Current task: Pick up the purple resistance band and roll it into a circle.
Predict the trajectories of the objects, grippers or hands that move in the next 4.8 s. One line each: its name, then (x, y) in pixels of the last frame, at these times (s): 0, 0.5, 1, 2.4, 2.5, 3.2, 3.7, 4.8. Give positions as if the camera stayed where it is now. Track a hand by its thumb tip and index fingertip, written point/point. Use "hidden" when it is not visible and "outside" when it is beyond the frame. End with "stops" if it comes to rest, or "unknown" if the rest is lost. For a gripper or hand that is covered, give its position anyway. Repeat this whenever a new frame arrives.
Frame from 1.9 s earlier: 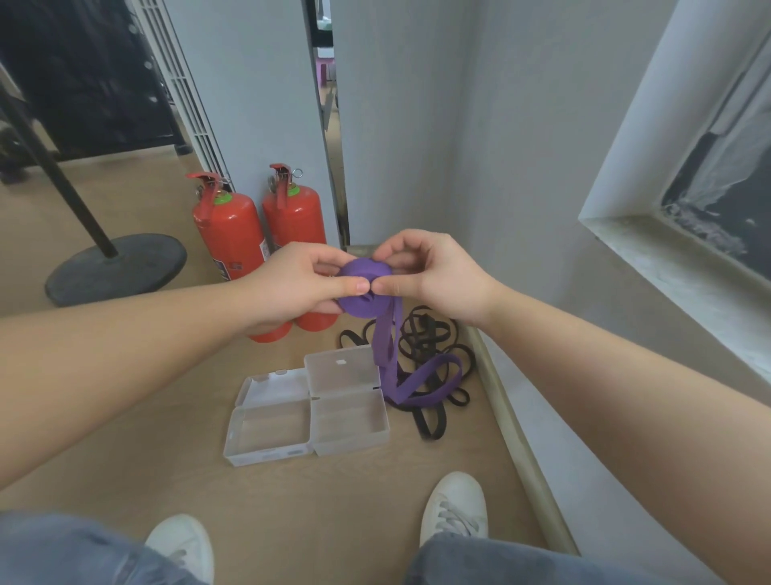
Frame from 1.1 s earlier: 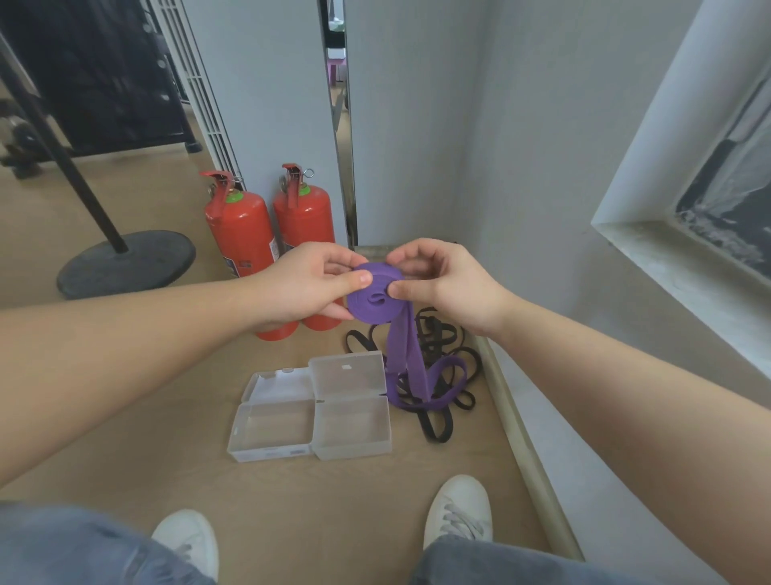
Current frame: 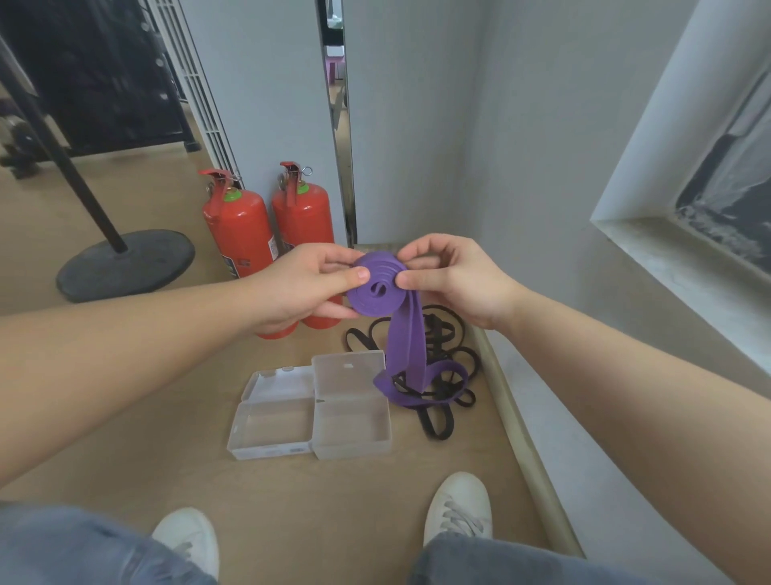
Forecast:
purple resistance band: (379, 289) (377, 285) (375, 300) (370, 320) (370, 311) (376, 306) (370, 318) (367, 318)
left hand: (368, 273)/(376, 261) (369, 275)/(373, 267) (374, 294)/(373, 279) (363, 319)/(368, 296) (362, 305)/(364, 286) (369, 298)/(369, 282) (370, 311)/(371, 295) (371, 309)/(366, 288)
right hand: (397, 283)/(401, 261) (395, 285)/(402, 261) (382, 292)/(395, 269) (372, 313)/(373, 286) (382, 303)/(385, 277) (392, 306)/(387, 273) (388, 322)/(377, 296) (379, 317)/(371, 287)

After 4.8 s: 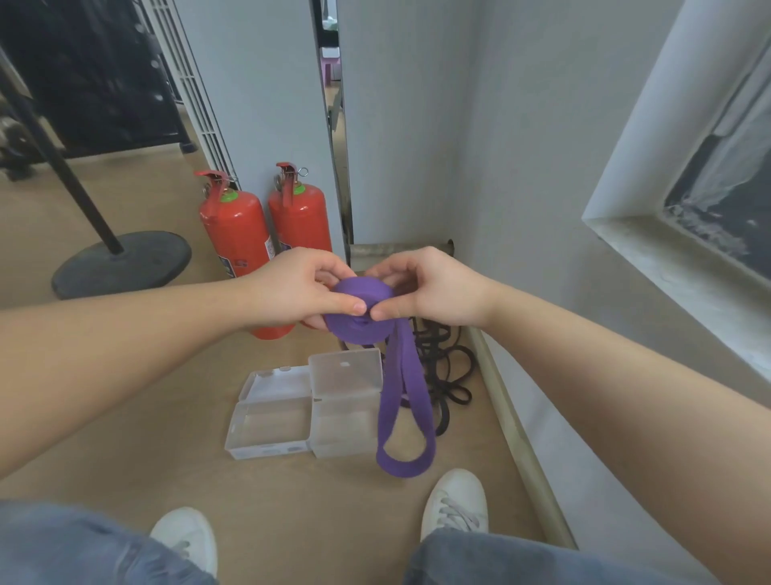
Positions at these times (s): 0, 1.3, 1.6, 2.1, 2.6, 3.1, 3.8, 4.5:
purple resistance band: (363, 316) (365, 298) (360, 307) (363, 303) (367, 286) (369, 305) (360, 297) (361, 317)
left hand: (367, 307)/(361, 287) (361, 283)/(355, 275) (367, 287)/(363, 273) (366, 283)/(367, 270) (357, 264)/(361, 267) (358, 282)/(362, 277) (348, 270)/(353, 270) (355, 293)/(356, 291)
right hand: (375, 314)/(367, 285) (383, 287)/(379, 270) (371, 285)/(367, 274) (380, 286)/(371, 265) (385, 272)/(386, 249) (382, 286)/(379, 264) (382, 287)/(379, 259) (379, 304)/(370, 271)

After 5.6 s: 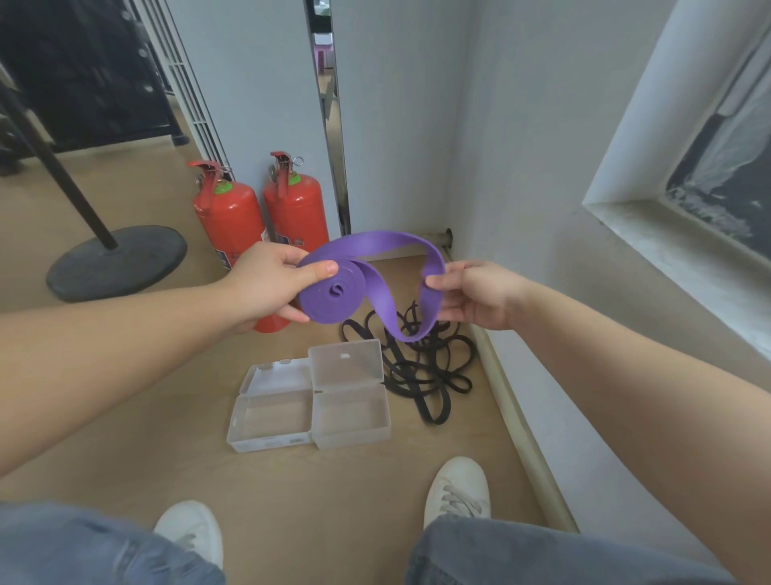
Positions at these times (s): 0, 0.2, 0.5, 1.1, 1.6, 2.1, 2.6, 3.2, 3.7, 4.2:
purple resistance band: (337, 288) (336, 286) (339, 285) (357, 315) (356, 289) (353, 300) (353, 313) (359, 312) (374, 288) (365, 303)
left hand: (335, 263)/(329, 267) (333, 259)/(325, 263) (336, 262)/(334, 260) (363, 295)/(361, 289) (347, 266)/(350, 267) (360, 297)/(357, 267) (362, 291)/(361, 262) (362, 297)/(362, 277) (363, 266)/(360, 264) (355, 272)/(362, 278)
right hand: (425, 284)/(421, 279) (438, 267)/(423, 269) (426, 273)/(424, 273) (377, 298)/(378, 278) (377, 278)/(376, 258) (368, 286)/(364, 263) (374, 295)/(365, 272) (368, 287)/(368, 270) (388, 263)/(390, 247) (376, 265)/(371, 257)

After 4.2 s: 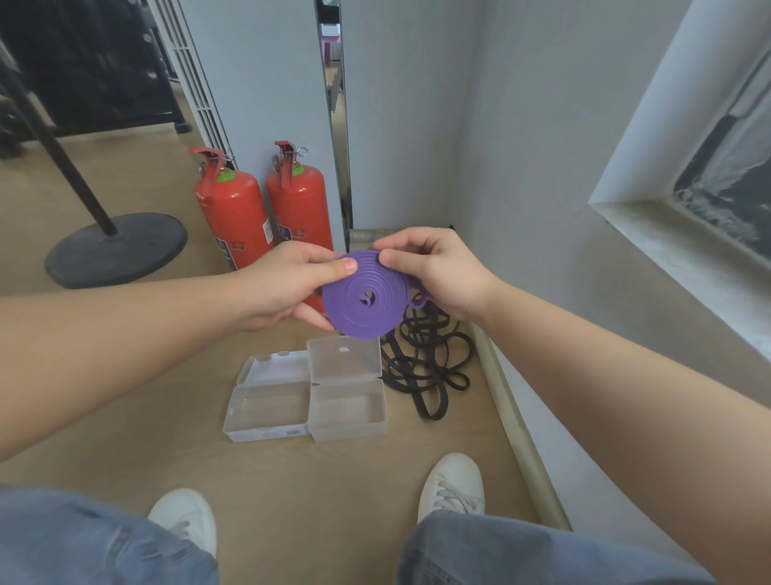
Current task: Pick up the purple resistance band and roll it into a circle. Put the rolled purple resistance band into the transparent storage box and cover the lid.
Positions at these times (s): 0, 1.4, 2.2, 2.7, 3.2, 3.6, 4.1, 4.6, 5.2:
purple resistance band: (366, 296) (294, 268) (253, 368) (245, 384) (250, 394) (250, 401) (248, 416) (250, 417) (241, 404)
plain transparent storage box: (347, 387) (347, 387) (347, 387) (347, 387) (347, 387) (347, 387) (347, 387) (347, 387) (348, 367)
left hand: (357, 264)/(364, 270) (285, 252)/(292, 265) (254, 406)/(261, 372) (254, 419)/(253, 391) (256, 423)/(258, 392) (254, 435)/(256, 401) (240, 450)/(246, 426) (241, 450)/(247, 407) (212, 413)/(219, 398)
right hand: (379, 257)/(374, 250) (338, 269)/(328, 255) (287, 377)/(280, 368) (263, 415)/(271, 384) (272, 425)/(277, 395) (276, 423)/(278, 395) (278, 433)/(282, 423) (283, 421)/(284, 405) (289, 384)/(296, 378)

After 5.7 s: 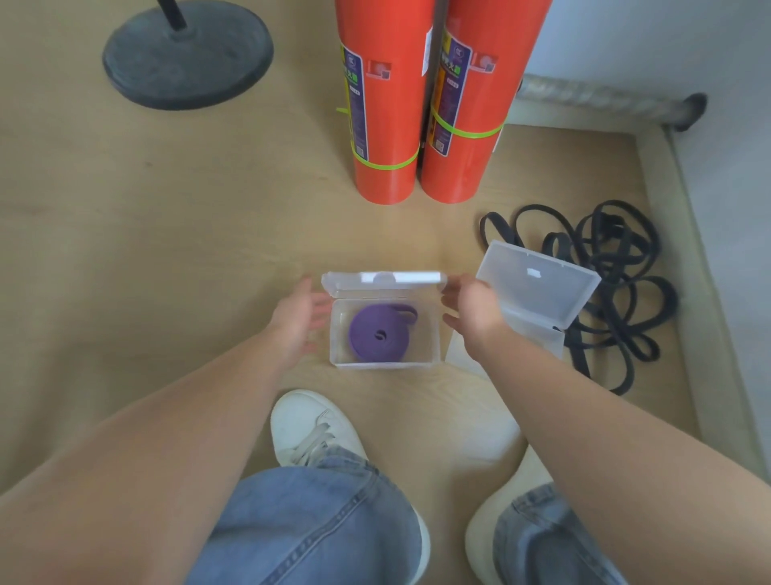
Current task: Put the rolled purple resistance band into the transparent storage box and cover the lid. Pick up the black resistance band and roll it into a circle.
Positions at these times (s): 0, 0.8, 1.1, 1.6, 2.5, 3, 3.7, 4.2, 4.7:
transparent storage box with labeled lid: (384, 320) (384, 339) (380, 295) (388, 274) stops
black resistance band: (607, 286) (607, 286) (607, 286) (607, 286) (607, 286) (605, 280) (632, 290) (733, 291) outside
left hand: (313, 280)/(335, 297) (346, 355)/(331, 324) (344, 315)/(330, 298) (401, 332)/(402, 317) (471, 323)/(470, 303) (499, 341)/(499, 322) (566, 313)/(568, 292) outside outside
right hand: (451, 287)/(435, 289) (425, 352)/(419, 322) (427, 325)/(424, 296) (453, 313)/(452, 318) (567, 328)/(557, 311) (594, 363)/(588, 325) (716, 222)/(679, 236) outside outside

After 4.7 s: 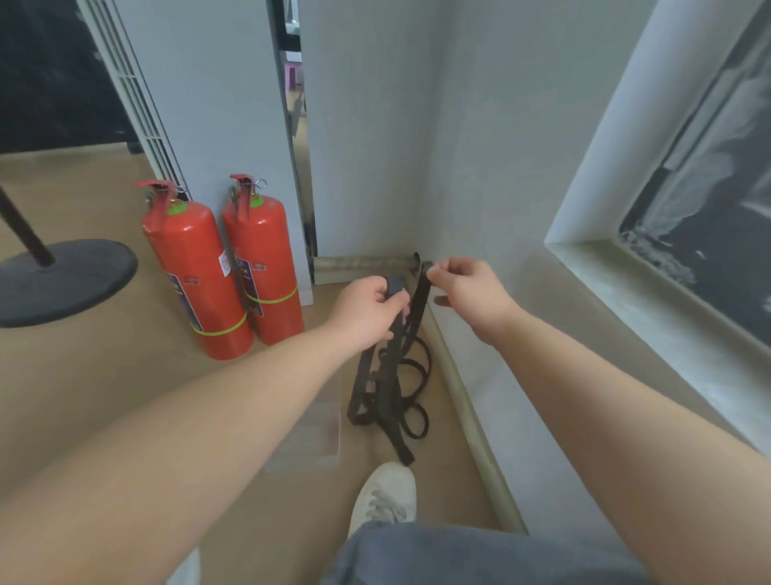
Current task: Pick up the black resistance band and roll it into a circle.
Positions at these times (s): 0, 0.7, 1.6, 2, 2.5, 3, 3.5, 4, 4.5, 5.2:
black resistance band: (392, 368) (395, 393) (371, 402) (381, 406) (396, 401) (385, 391) (368, 401) (380, 402) (382, 363) (397, 357)
left hand: (404, 291)/(398, 302) (390, 267)/(393, 247) (315, 261)/(322, 264) (346, 341)/(336, 311) (313, 258)/(321, 271) (384, 338)/(366, 293) (349, 272)/(355, 282) (372, 309)/(364, 308) (311, 239)/(324, 229) (351, 301)/(347, 270)
right hand: (430, 270)/(428, 280) (403, 273)/(408, 280) (347, 348)/(350, 343) (369, 308)/(365, 307) (431, 358)/(426, 364) (375, 268)/(365, 276) (348, 321)/(350, 287) (355, 319)/(351, 313) (382, 373)/(384, 369) (448, 247)/(428, 225)

